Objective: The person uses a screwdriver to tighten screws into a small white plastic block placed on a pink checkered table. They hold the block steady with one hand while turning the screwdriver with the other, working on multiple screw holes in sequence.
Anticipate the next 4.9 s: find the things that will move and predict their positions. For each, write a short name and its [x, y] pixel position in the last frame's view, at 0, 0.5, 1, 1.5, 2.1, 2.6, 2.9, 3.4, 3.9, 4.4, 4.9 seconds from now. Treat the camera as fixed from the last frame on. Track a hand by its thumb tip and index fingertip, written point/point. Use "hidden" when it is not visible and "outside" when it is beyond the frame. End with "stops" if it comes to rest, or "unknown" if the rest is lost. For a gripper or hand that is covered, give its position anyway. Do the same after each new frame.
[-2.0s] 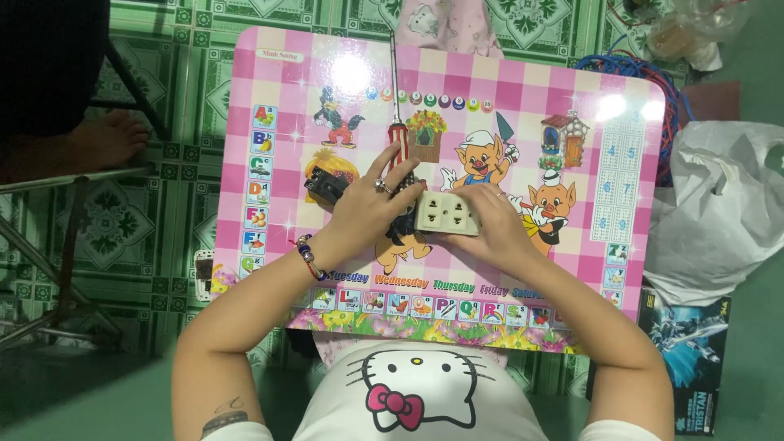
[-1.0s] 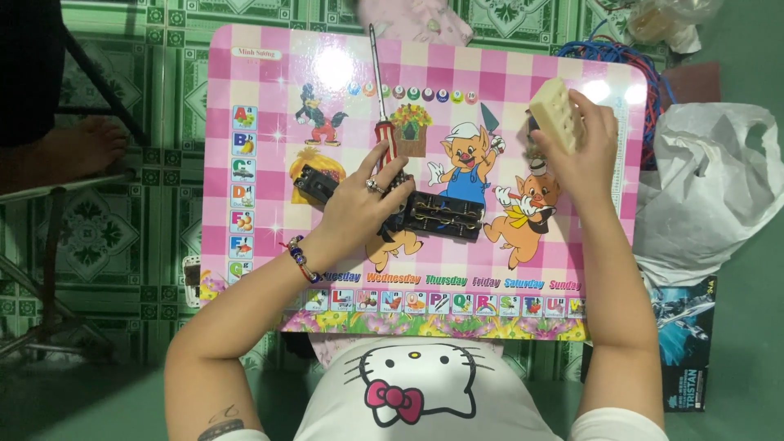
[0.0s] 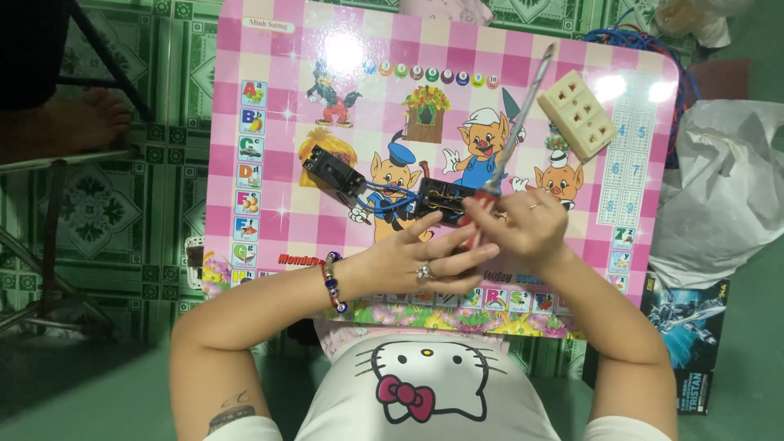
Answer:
screwdriver with stars-and-stripes handle: [492, 186] [665, 206] [582, 180] [520, 189] [497, 192] [502, 181] [500, 185] [521, 200] [512, 189] [473, 145] [485, 215]
black socket base with brass contacts: [446, 201] [446, 201] [510, 211] hidden hidden hidden [549, 223] stops
small black switch block with blue wires: [334, 174] [343, 184] [413, 212] [414, 214] [425, 205] stops
left hand: [472, 264]/[476, 271] [345, 197]/[355, 174] [424, 228]/[428, 196] [430, 239]/[432, 192] [446, 214]/[451, 209] [441, 211]/[438, 209] [444, 209]/[446, 208] [451, 216]/[444, 208] [441, 205]/[447, 210] [443, 205]/[429, 204] [447, 223]/[433, 210]
right hand: [476, 218]/[460, 203] [698, 225]/[699, 188] [537, 183]/[538, 173] [462, 206]/[463, 195] [454, 231]/[478, 157] [452, 201]/[517, 166] [479, 209]/[505, 180] [507, 210]/[571, 194] [517, 232]/[543, 181] [441, 264]/[500, 190] [462, 241]/[511, 209]

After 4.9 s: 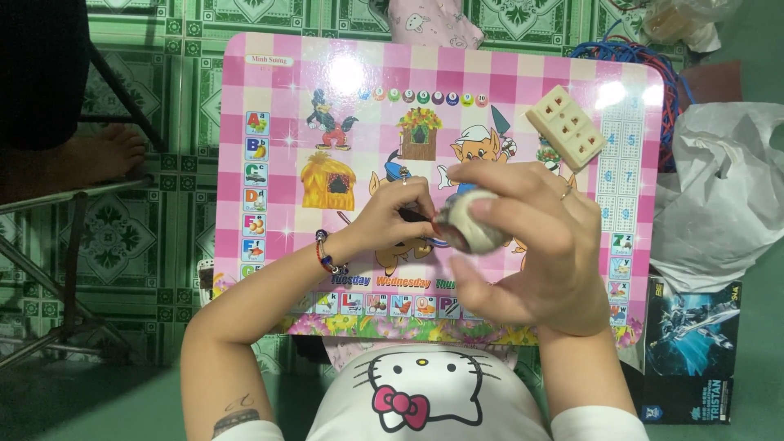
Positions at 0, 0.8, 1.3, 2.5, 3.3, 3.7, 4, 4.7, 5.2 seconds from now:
screwdriver with stars-and-stripes handle: [467, 222] [491, 227] [498, 227] [477, 190] [478, 206] [475, 211] [470, 217] stops
left hand: [444, 233]/[431, 221] [440, 218]/[446, 221] [441, 225]/[442, 220] [440, 221]/[448, 221] [414, 221]/[450, 191] [401, 216]/[434, 210] [408, 207]/[447, 207] [418, 228]/[414, 199] [401, 226]/[412, 209]
right hand: [449, 247]/[488, 215] [455, 249]/[511, 226] [441, 265]/[513, 192] [447, 257]/[502, 165] [469, 224]/[508, 197] [467, 229]/[502, 206] [460, 236]/[493, 215] [467, 237]/[497, 217] [463, 247]/[495, 224]

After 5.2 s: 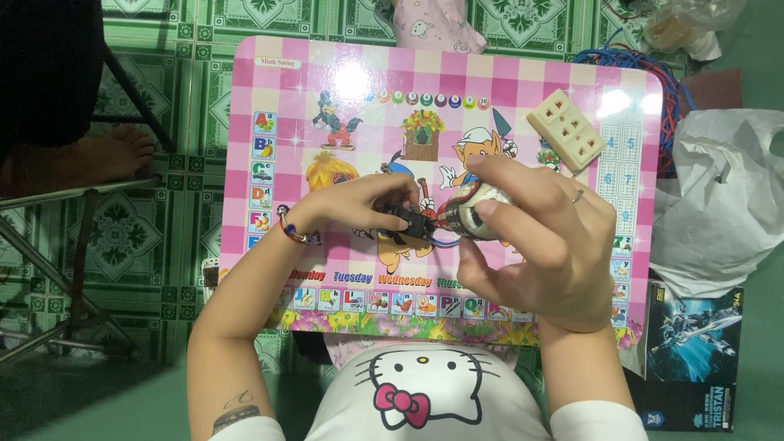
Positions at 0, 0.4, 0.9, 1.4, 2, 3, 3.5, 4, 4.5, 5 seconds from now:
screwdriver with stars-and-stripes handle: [475, 212] [495, 171] [523, 116] [497, 162] [512, 194] [509, 218] [498, 199] [513, 178] [515, 183] [557, 195]
small black switch block with blue wires: [408, 220] [412, 218] [418, 214] [425, 209] [420, 222] [423, 221] [427, 208] [424, 213] [425, 216] [419, 218]
left hand: [404, 225]/[414, 209] [437, 220]/[458, 208] [459, 185]/[464, 185] [462, 202]/[446, 209] [452, 202]/[453, 217] [460, 222]/[446, 211] [459, 217]/[447, 209] [457, 204]/[444, 206] [456, 202]/[463, 208] [438, 185]/[465, 190]
right hand: [465, 239]/[495, 215] [481, 189]/[518, 166] [512, 124]/[558, 72] [464, 189]/[530, 135] [472, 207]/[539, 178] [513, 236]/[548, 198] [467, 243]/[541, 191] [516, 179]/[560, 155] [478, 182]/[528, 138] [546, 173]/[638, 162]

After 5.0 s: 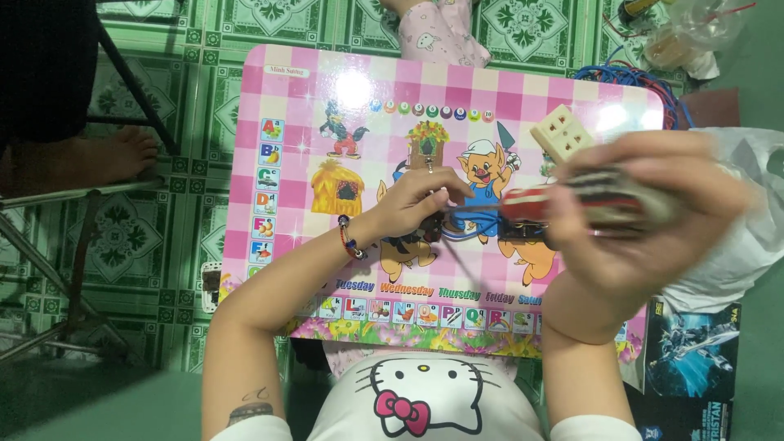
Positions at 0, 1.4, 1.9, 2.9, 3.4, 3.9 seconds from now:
screwdriver with stars-and-stripes handle: [570, 205] [518, 204] [522, 181] [500, 205] [518, 212] [517, 246]
small black switch block with blue wires: [425, 225] [434, 225] [435, 222] [435, 223] [453, 216] hidden
left hand: [445, 193]/[471, 198] [461, 218]/[454, 229] [466, 224]/[458, 225] [440, 194]/[477, 189] [517, 234]/[551, 131] [536, 287]/[556, 214]
right hand: [559, 183]/[651, 174] [519, 224]/[552, 206] [495, 191]/[538, 107] [503, 226]/[512, 200] [504, 255]/[545, 204] [478, 295]/[545, 224]

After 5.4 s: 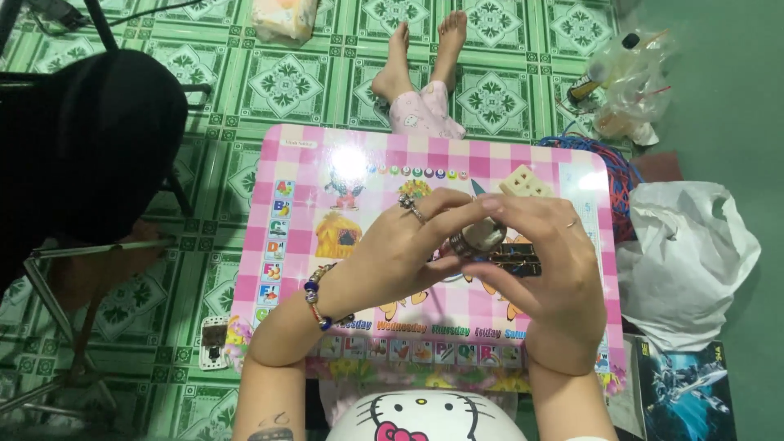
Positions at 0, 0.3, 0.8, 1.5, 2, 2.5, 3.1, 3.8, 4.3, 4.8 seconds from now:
screwdriver with stars-and-stripes handle: [475, 238] [481, 235] [483, 251] [482, 251] [469, 241] [470, 250] [479, 247] [481, 245] [483, 249] [486, 256]
left hand: [468, 252]/[486, 204] [467, 273]/[496, 204] [476, 275]/[497, 199] [474, 263]/[487, 229] [478, 261]/[480, 213] [470, 264]/[483, 207] [479, 273]/[479, 221] [476, 278]/[486, 225] [469, 276]/[489, 231] [484, 274]/[474, 240]
right hand: [461, 267]/[492, 208] [491, 250]/[510, 212] [488, 274]/[496, 232] [467, 282]/[490, 213] [463, 275]/[479, 209] [462, 294]/[480, 230] [456, 264]/[487, 219] [484, 258]/[494, 229] [487, 261]/[501, 233] [470, 265]/[494, 231]

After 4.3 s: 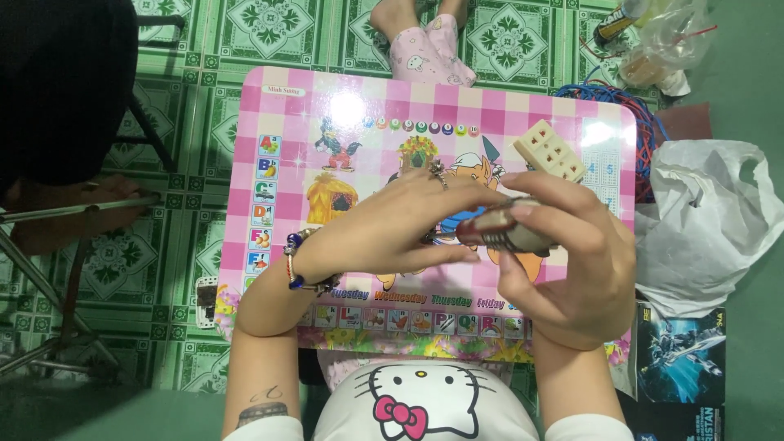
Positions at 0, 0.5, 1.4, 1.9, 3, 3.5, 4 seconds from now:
screwdriver with stars-and-stripes handle: [500, 228] [503, 235] [490, 222] [492, 228] [484, 217] [495, 234] [508, 234]
left hand: [481, 257]/[507, 205] [497, 253]/[488, 214] [500, 250]/[505, 194] [470, 244]/[460, 226] [488, 255]/[495, 200] [480, 249]/[464, 229] [492, 265]/[480, 219]
right hand: [504, 243]/[526, 213] [484, 247]/[518, 210] [462, 268]/[511, 215] [474, 249]/[503, 210] [471, 271]/[505, 228] [495, 251]/[504, 231] [460, 252]/[532, 205]

